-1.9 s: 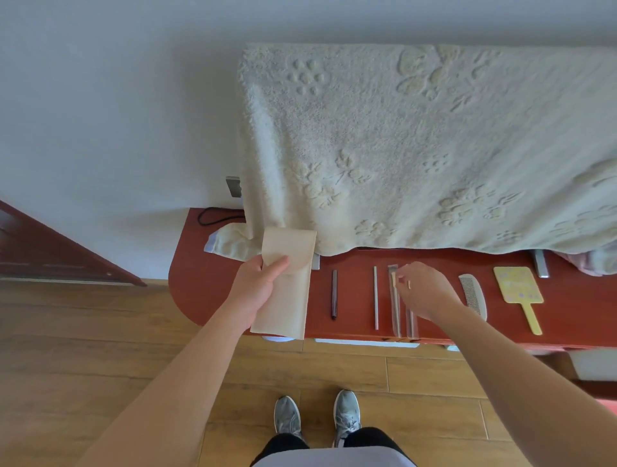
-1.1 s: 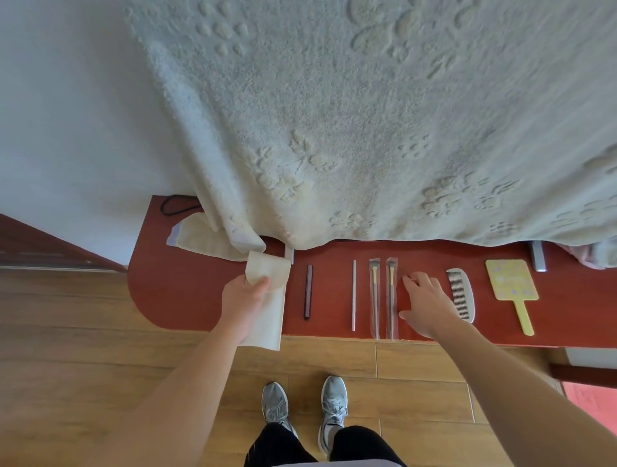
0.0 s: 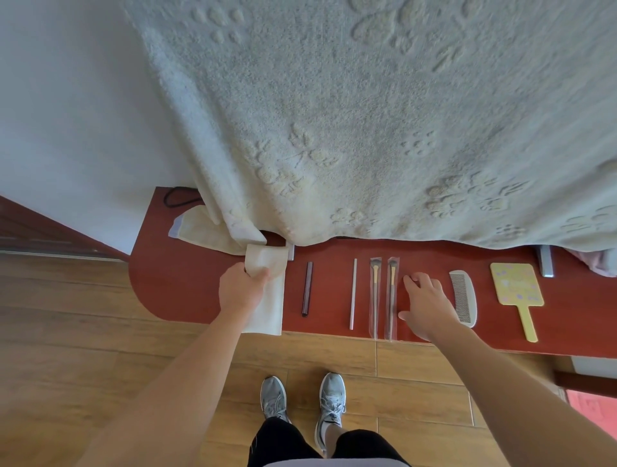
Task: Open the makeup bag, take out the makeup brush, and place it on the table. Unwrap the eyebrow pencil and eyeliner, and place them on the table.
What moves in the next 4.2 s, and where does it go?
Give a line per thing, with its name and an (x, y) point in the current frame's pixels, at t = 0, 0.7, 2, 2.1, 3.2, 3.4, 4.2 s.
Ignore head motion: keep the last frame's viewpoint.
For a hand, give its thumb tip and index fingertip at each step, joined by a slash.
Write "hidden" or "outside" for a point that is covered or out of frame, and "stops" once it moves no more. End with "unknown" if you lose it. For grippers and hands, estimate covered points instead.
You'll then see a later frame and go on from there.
dark makeup pencil: (308, 289) (308, 289) (308, 289) (308, 287) (329, 289) (324, 296) (315, 325)
short dark pencil cap: (309, 269) (309, 269) (309, 269) (309, 270) (335, 258) (330, 266) (358, 251)
left hand: (268, 268)/(256, 279) (263, 267)/(250, 261) (308, 277)/(297, 268) (319, 279)/(305, 272) (331, 286)/(333, 277) (326, 293)/(328, 282) (319, 321)/(323, 323)
right hand: (396, 308)/(406, 272) (396, 308)/(407, 272) (397, 309)/(407, 272) (397, 309)/(407, 273) (347, 255)/(344, 237) (336, 260)/(330, 249) (362, 239)/(357, 244)

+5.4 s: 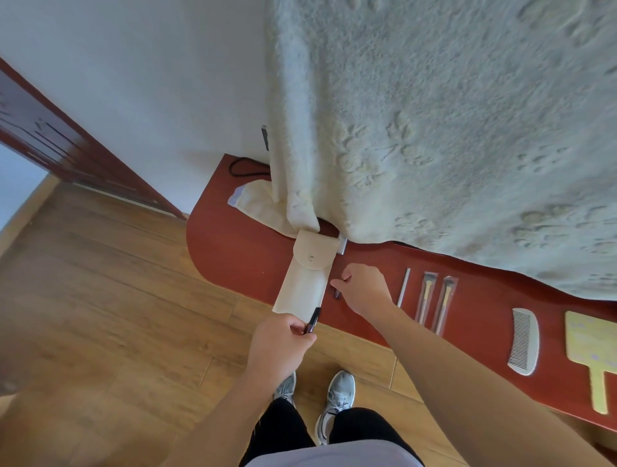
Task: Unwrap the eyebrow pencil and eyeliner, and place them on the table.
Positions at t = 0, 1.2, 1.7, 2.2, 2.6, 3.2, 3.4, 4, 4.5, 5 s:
dark makeup pencil: (308, 330) hidden (377, 283) stops
thin silver makeup pencil: (402, 292) (402, 292) (404, 301) (401, 300) (394, 317) (376, 325) (361, 340) (404, 296) (405, 297) (403, 316)
small silver pencil cap: (407, 274) (407, 274) (410, 273) (414, 265) (410, 276) (391, 273) (419, 252) (448, 300) (456, 304) (369, 272)
left hand: (313, 333)/(311, 331) (402, 283)/(393, 268) (402, 298)/(404, 300) (401, 292)/(403, 279) (393, 309)/(397, 304) (378, 316)/(386, 327) (363, 330)/(367, 337) (403, 300)/(398, 300) (409, 298)/(399, 293) (326, 300)/(318, 284)
right hand: (335, 277)/(344, 278) (469, 306)/(478, 283) (477, 317)/(485, 294) (485, 284)/(489, 261) (421, 274)/(412, 262) (399, 269)/(390, 262) (427, 245)/(421, 239) (457, 292)/(450, 285) (463, 295)/(457, 288) (372, 261)/(367, 261)

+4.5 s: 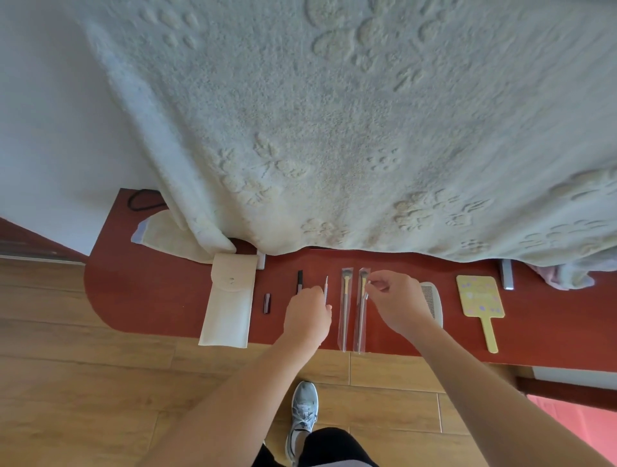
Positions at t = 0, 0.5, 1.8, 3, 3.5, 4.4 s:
thin silver makeup pencil: (325, 297) (324, 316) stops
small silver pencil cap: (367, 293) (288, 281) (274, 281) stops
left hand: (329, 297)/(321, 294) (247, 320)/(239, 305) (250, 300)/(240, 282) (295, 296)/(290, 263) (390, 354)/(384, 303) outside
right hand: (370, 283)/(365, 278) (288, 270)/(286, 271) (312, 273)/(318, 256) (389, 335)/(411, 303) (518, 426)/(525, 389) outside

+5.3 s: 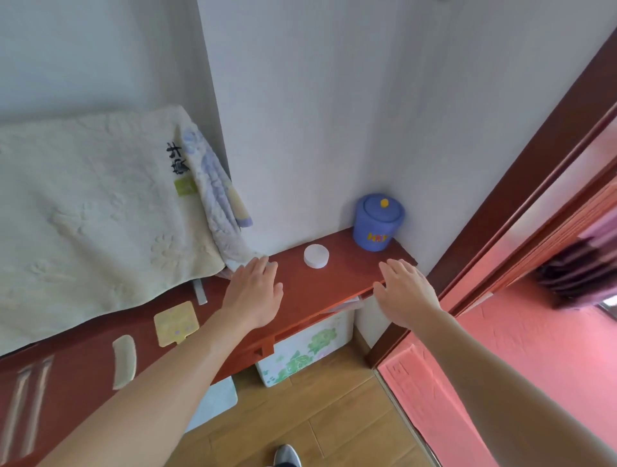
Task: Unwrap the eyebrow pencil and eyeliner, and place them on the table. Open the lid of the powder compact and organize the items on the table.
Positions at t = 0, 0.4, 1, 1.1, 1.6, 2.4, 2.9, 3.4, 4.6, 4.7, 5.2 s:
left hand: (278, 282)/(273, 264) (280, 253)/(273, 244) (309, 264)/(290, 247) (316, 268)/(295, 248) (320, 267)/(303, 260) (319, 274)/(306, 260) (318, 275)/(303, 260) (298, 270)/(279, 253) (292, 294)/(270, 284) (284, 299)/(262, 286) (237, 332)/(214, 318)
right hand: (380, 282)/(384, 280) (359, 243)/(359, 234) (331, 252)/(324, 232) (329, 257)/(319, 235) (326, 261)/(315, 247) (319, 242)/(318, 246) (317, 239)/(315, 242) (337, 240)/(333, 227) (382, 244)/(375, 236) (376, 246)/(370, 238) (333, 263)/(327, 256)

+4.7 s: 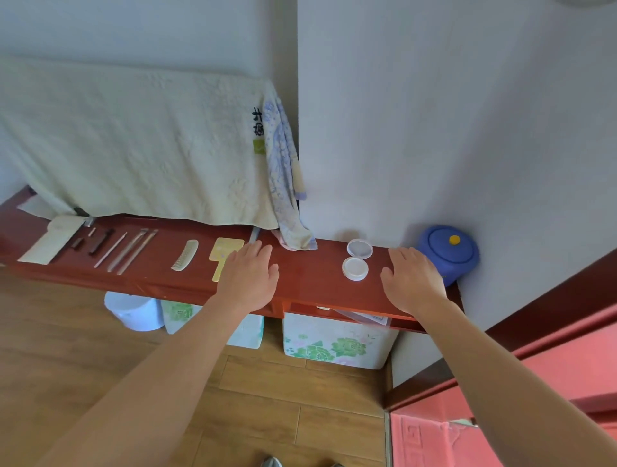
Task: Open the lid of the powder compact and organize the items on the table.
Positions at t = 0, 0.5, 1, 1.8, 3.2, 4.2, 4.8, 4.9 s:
left hand: (274, 262)/(268, 245) (225, 263)/(221, 246) (127, 302)/(110, 281) outside outside (119, 238)/(121, 237) (130, 246)/(132, 245) (133, 247)/(136, 244)
right hand: (389, 266)/(392, 258) (331, 257)/(335, 250) (249, 251)/(249, 232) (22, 313)/(34, 292) (76, 208)/(94, 199) (133, 239)/(148, 240) (138, 245)/(141, 244) (140, 244)/(143, 243)

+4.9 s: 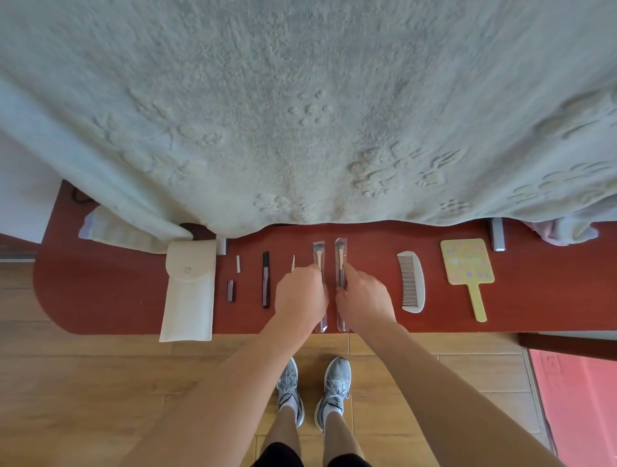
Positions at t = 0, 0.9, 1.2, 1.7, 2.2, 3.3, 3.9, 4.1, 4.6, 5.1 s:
dark makeup pencil: (266, 280) (266, 280) (266, 280) (269, 278) (286, 277) (276, 300) stops
short dark pencil cap: (230, 291) (230, 291) (230, 291) (230, 291) (230, 291) (230, 291) (230, 291) (231, 290) (234, 296) (269, 305)
thin silver makeup pencil: (293, 265) (293, 265) (293, 265) (295, 284) (306, 281) (297, 299) stops
small silver pencil cap: (238, 264) (238, 264) (238, 264) (238, 264) (238, 264) (238, 264) (238, 264) (238, 264) (240, 263) (272, 263)
makeup brush in clear sleeve: (320, 286) (323, 268) stops
makeup brush in clear sleeve: (341, 284) (348, 282) (343, 268) stops
left hand: (320, 282)/(318, 274) (304, 273)/(296, 263) (273, 278)/(266, 265) (273, 284)/(269, 264) (292, 283)/(289, 263) (254, 287)/(247, 265) (230, 302)/(227, 274) (232, 298)/(229, 274) (235, 302)/(232, 282) (270, 309)/(266, 288)
right hand: (341, 282)/(339, 275) (340, 278)/(344, 273) (298, 290)/(304, 289) (293, 292)/(297, 284) (306, 287)/(310, 283) (296, 277)/(297, 263) (240, 270)/(241, 242) (237, 270)/(239, 245) (236, 271)/(241, 255) (269, 270)/(272, 252)

